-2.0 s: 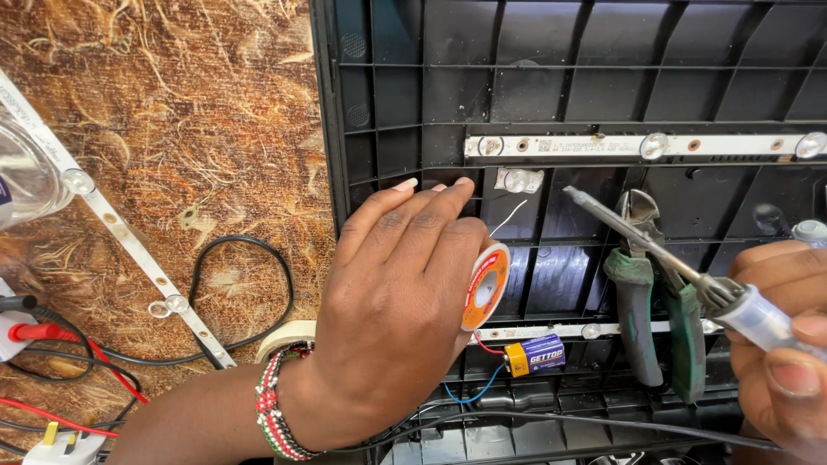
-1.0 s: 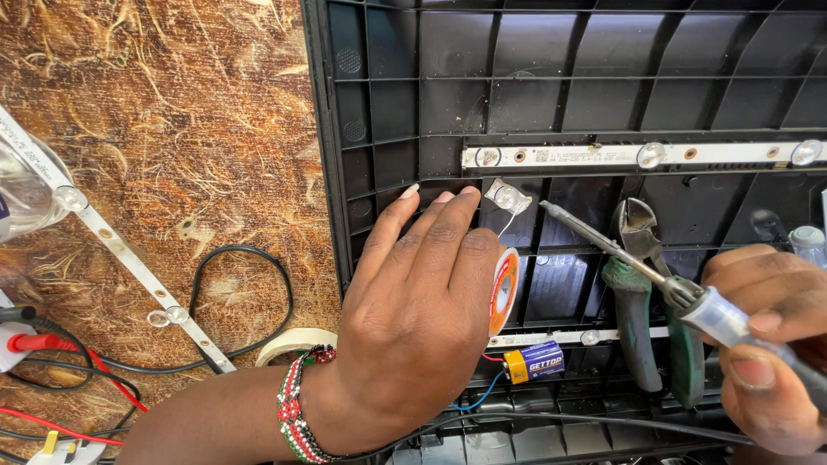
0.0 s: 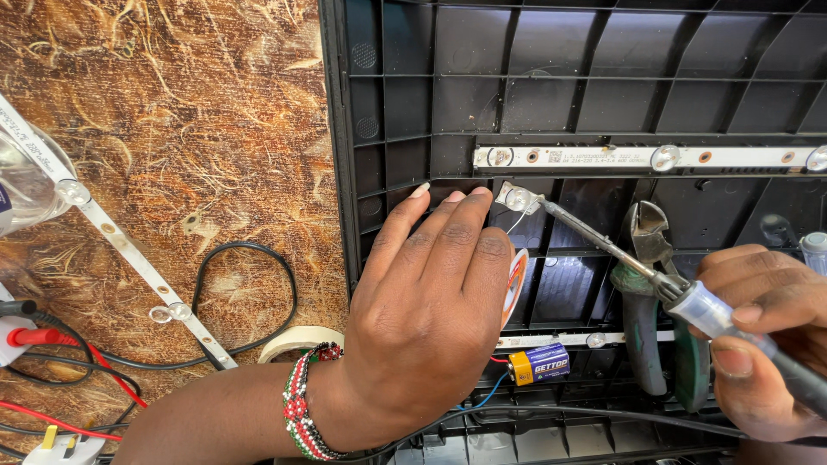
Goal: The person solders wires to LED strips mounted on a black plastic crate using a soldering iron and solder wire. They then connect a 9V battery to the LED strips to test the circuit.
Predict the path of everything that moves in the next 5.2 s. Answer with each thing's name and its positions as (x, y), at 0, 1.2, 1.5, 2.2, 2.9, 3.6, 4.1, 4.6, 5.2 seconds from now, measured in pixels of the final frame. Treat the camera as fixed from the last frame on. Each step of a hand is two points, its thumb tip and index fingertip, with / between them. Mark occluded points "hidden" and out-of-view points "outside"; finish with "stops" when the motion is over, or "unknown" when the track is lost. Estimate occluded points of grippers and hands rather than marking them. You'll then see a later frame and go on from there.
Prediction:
soldering iron with grey and black handle: (690, 301) (742, 299) (728, 327) (712, 308) (706, 304) (741, 314) (724, 302) stops
solder wire spool with orange label: (513, 287) (516, 323) (514, 335) (515, 320) (513, 314) (520, 325) (517, 345) stops
small cut LED strip piece with lens: (518, 199) (521, 198) (509, 210) (507, 206) (504, 207) (512, 211) (516, 207) (527, 235) (529, 232)
left hand: (523, 261)/(494, 253) (513, 272)/(499, 294) (525, 291)/(501, 295) (524, 280)/(496, 291) (517, 277)/(490, 293) (530, 289)/(501, 295) (511, 308)/(506, 304) (516, 306)/(514, 305) (517, 320)/(516, 316)
right hand: (735, 351)/(746, 328) (787, 367)/(768, 329) (775, 335)/(687, 337) (754, 313)/(667, 321) (745, 305)/(666, 319) (769, 298)/(661, 304) (766, 308)/(687, 303) (790, 297)/(708, 287) (779, 321)/(702, 301)

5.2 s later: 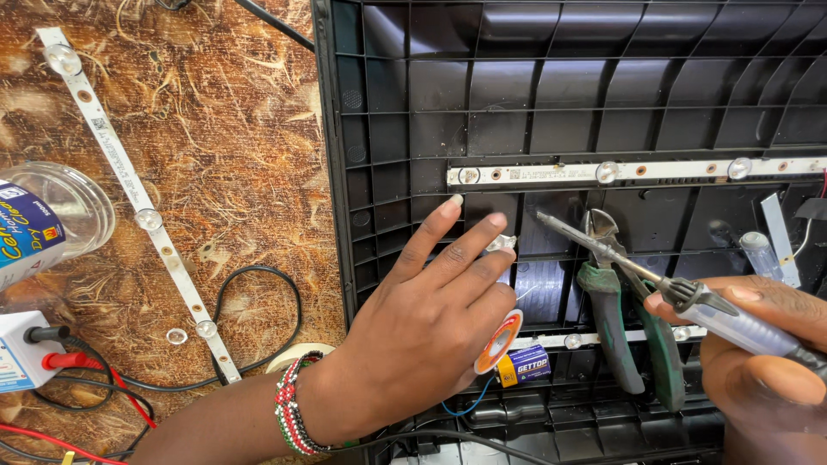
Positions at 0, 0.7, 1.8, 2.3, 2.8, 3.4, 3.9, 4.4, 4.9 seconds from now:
soldering iron with grey and black handle: (694, 301) (702, 303) (644, 301) (630, 295) (635, 294) (624, 292) (624, 294) (618, 292) (657, 306)
solder wire spool with orange label: (498, 341) (495, 332) (448, 289) (446, 279) (446, 269) (441, 316) (443, 329) stops
small cut LED strip piece with lens: (500, 243) (489, 217) (470, 213) (470, 213) (470, 213) (469, 208) stops
left hand: (496, 318)/(494, 313) (496, 291)/(489, 293) (456, 261)/(437, 270) (454, 257)/(433, 272) (439, 253)/(433, 271) (448, 264)/(438, 286) (449, 273)/(440, 297) stops
right hand: (738, 314)/(672, 302) (759, 286)/(696, 270) (662, 337)/(625, 313) (684, 362)/(663, 285) (687, 315)/(631, 302) (675, 349)/(654, 281) (673, 357)/(657, 285) (668, 350)/(647, 281) (700, 304)/(621, 315)

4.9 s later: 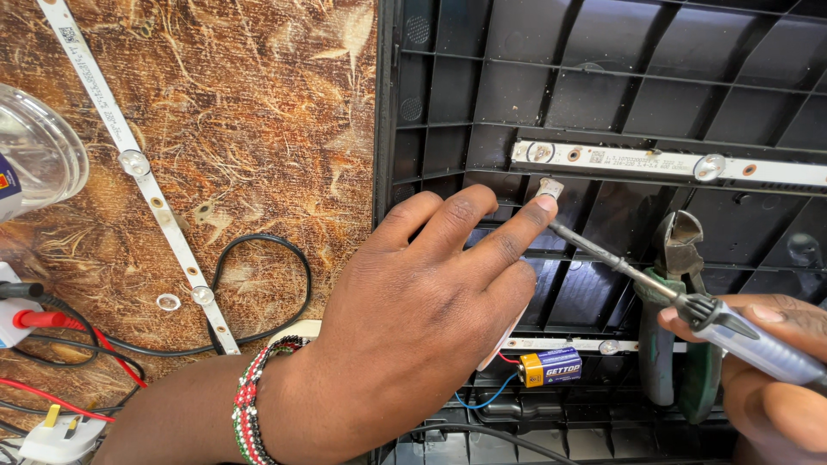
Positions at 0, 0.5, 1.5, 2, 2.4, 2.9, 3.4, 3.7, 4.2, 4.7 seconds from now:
soldering iron with grey and black handle: (712, 318) (693, 309) outside outside outside outside outside outside outside outside
solder wire spool with orange label: (501, 342) (503, 345) (519, 344) (140, 450) (143, 397) (92, 435) (87, 367) (85, 325) stops
small cut LED strip piece with lens: (548, 195) (550, 197) hidden hidden (564, 269) (564, 269) (564, 269) (564, 269) (579, 178) (597, 226)
left hand: (512, 278)/(492, 305) (510, 278)/(492, 305) (550, 406)/(585, 333) (188, 460)/(134, 442) (187, 392)/(115, 402) (168, 439)/(98, 426) (212, 371)/(17, 369) (571, 302)/(549, 280) (581, 201)/(575, 172) outside
right hand: (764, 322)/(667, 321) (754, 359)/(685, 311) outside outside outside outside outside outside outside outside

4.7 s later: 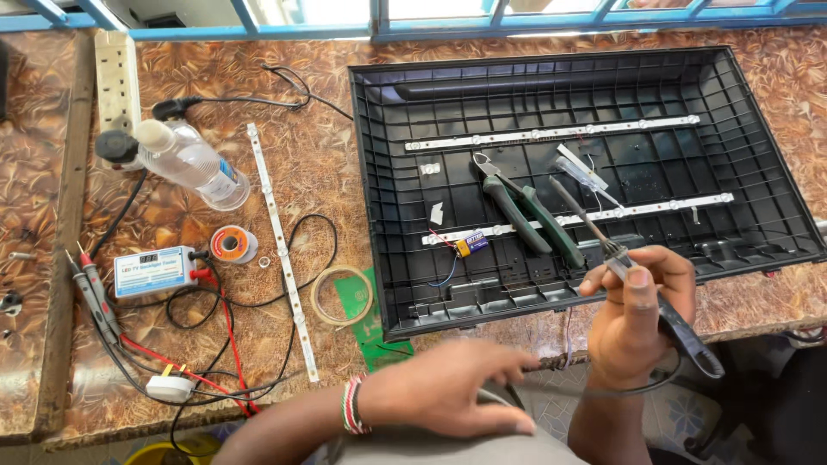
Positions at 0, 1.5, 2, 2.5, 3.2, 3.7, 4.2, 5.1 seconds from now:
soldering iron with grey and black handle: (629, 271) (121, 211) hidden hidden outside hidden hidden hidden
green-handled cutting pliers: (519, 205) (519, 205) (519, 205) (519, 205) (519, 205) (519, 205) (521, 196) (756, 326)
left hand: (527, 421)/(536, 366) (146, 319)/(158, 250) unknown
right hand: (641, 280)/(636, 265) (447, 407)/(410, 361) (463, 304)/(451, 290) (480, 291)/(469, 284) (499, 271)/(491, 266) (544, 248)/(559, 223) (525, 232)/(539, 192) (737, 326)/(731, 322)

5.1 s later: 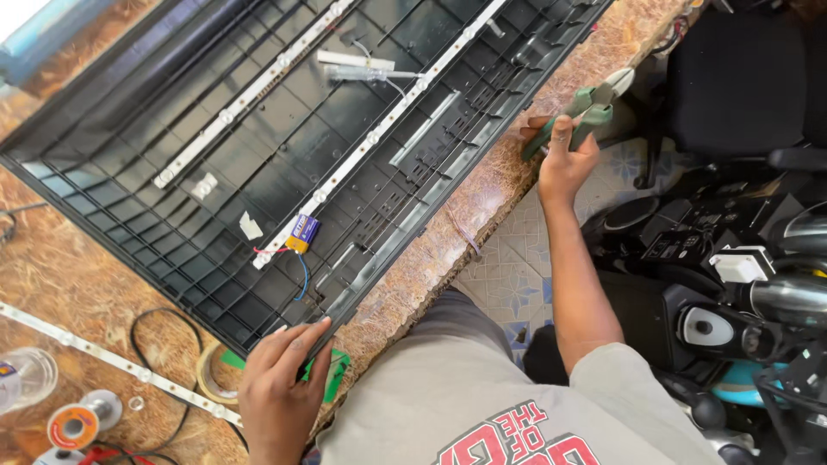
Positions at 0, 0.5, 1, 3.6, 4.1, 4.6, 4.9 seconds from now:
soldering iron with grey and black handle: hidden hidden hidden outside (155, 335) (393, 151) (461, 99)
green-handled cutting pliers: (581, 114) (549, 66) hidden hidden hidden hidden hidden
left hand: (326, 347)/(328, 326) (338, 361)/(334, 341) (243, 315)/(241, 304) outside outside (150, 409)/(56, 435) (123, 409)/(68, 432)
right hand: (565, 128)/(564, 123) (521, 112)/(548, 93) (395, 87)/(398, 78) outside unknown

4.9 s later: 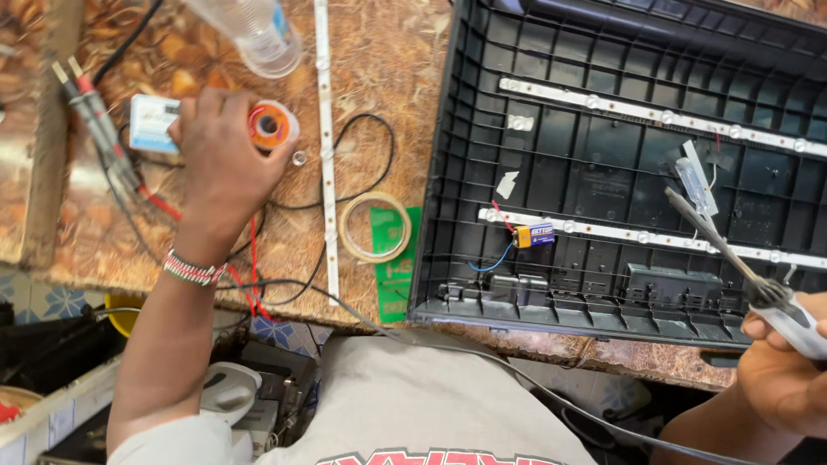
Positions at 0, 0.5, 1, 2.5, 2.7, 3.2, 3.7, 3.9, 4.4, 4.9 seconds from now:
soldering iron with grey and black handle: (779, 307) (701, 117) (644, 118) (623, 133) (621, 134) (620, 135) (639, 133) (642, 137) (656, 136) (673, 137)
solder wire spool with orange label: (270, 125) (429, 76) (507, 39) (519, 57) (519, 58) (519, 57) (511, 75) (499, 84) (508, 80) (543, 5)
left hand: (299, 146)/(258, 112) (456, 110)/(458, 85) (513, 56)/(513, 42) (505, 74)/(510, 66) (503, 77)/(508, 68) (509, 69)/(509, 67) (514, 90)/(513, 78) (504, 105)/(502, 86) (502, 111)/(510, 74) (519, 34)/outside
right hand: outside/(815, 328) (728, 163)/(722, 108) (652, 130)/(651, 123) (636, 144)/(646, 135) (630, 147)/(642, 138) (631, 148)/(641, 140) (651, 147)/(660, 142) (655, 152)/(664, 144) (670, 152)/(678, 142) (691, 155)/(697, 145)

